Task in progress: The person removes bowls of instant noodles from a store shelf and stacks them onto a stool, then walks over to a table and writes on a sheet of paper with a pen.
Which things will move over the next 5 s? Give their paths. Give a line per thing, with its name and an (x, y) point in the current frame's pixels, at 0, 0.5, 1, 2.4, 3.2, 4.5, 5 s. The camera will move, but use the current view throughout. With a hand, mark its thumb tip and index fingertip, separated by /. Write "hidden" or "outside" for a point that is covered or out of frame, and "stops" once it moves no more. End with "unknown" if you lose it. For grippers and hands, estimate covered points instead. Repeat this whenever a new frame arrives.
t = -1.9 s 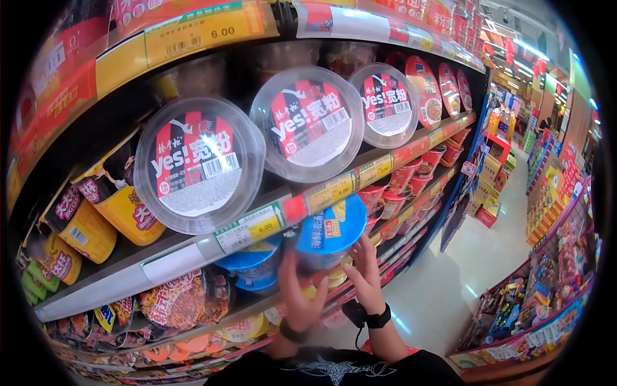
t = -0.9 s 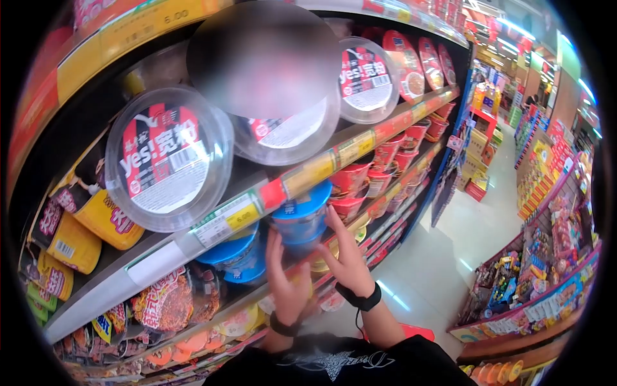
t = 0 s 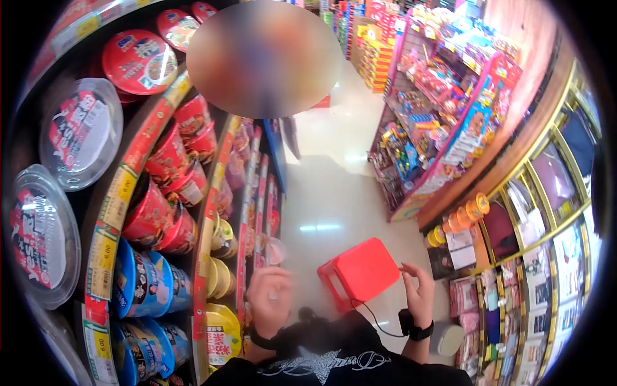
left hand: (286, 283)/(285, 284) (295, 286)/(295, 286) (308, 273)/(310, 270) (399, 234)/(400, 228) (394, 239)/(396, 232) (387, 247)/(389, 241) (389, 247)/(390, 239)
right hand: (405, 275)/(405, 266) (399, 289)/(401, 279) (395, 281)/(395, 272) (458, 214)/(455, 206) (456, 212)/(454, 204) (450, 208)/(447, 200) (450, 206)/(447, 198)

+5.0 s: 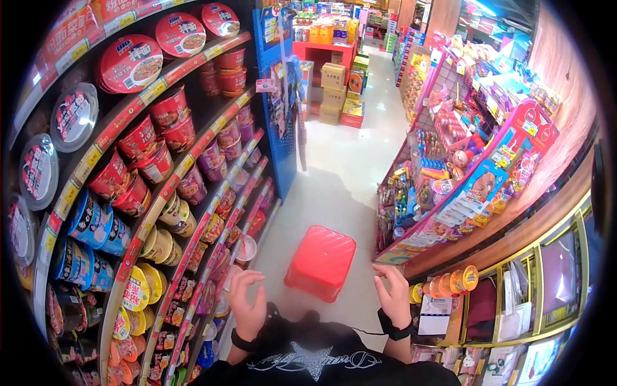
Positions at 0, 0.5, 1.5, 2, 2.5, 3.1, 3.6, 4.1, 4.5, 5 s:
left hand: (260, 287)/(260, 280) (233, 308)/(230, 301) (182, 382)/(169, 376) unknown
right hand: (378, 279)/(378, 268) (360, 278)/(358, 268) (246, 327)/(239, 317) outside unknown

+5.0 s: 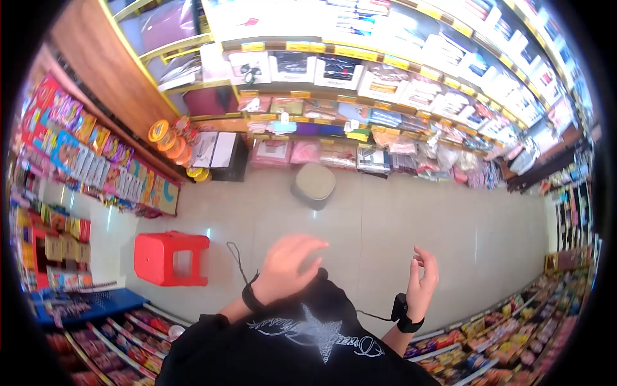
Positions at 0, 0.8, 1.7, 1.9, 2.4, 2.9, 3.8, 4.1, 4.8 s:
left hand: (318, 259)/(322, 245) (155, 314)/(138, 297) (83, 319)/(74, 315) (85, 317)/(77, 314) (69, 307)/(63, 305) (61, 302)/(57, 300) (40, 236)/(38, 232) (34, 231)/(31, 228) (31, 235)/(29, 236)
right hand: (416, 262)/(418, 251) (231, 253)/(225, 238) (79, 235)/(75, 229) (75, 239)/(72, 235) (63, 249)/(61, 246) (51, 263)/(50, 261) (45, 216)/(46, 215) (39, 214)/(39, 213) (31, 212)/(31, 212)

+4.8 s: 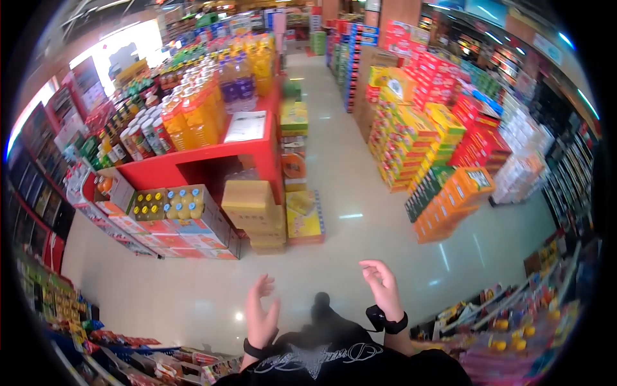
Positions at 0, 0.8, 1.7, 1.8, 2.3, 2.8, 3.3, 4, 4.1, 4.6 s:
white sheet of paper with a table: (246, 126) (246, 126) (246, 126) (246, 124) (245, 114) (257, 103) (276, 137) (371, 153) (382, 142) (378, 133)
black pen: (248, 118) (248, 118) (248, 118) (244, 118) (248, 100) (288, 87) (312, 125) (416, 147) (424, 152) (412, 175)
left hand: (279, 300)/(265, 277) (234, 139)/(235, 133) (228, 126)/(229, 127) (229, 130)/(231, 131) (231, 123)/(234, 120) (227, 107)/(234, 105) (246, 129)/(254, 130) (315, 145)/(322, 142) (335, 155)/(344, 149) (372, 140)/(374, 140)
right hand: (366, 272)/(362, 264) (290, 125)/(288, 121) (247, 118)/(248, 117) (248, 118)/(250, 119) (250, 101)/(249, 103) (284, 93)/(288, 81) (304, 127)/(305, 125) (401, 147)/(401, 143) (410, 154)/(407, 148) (400, 177)/(398, 174)

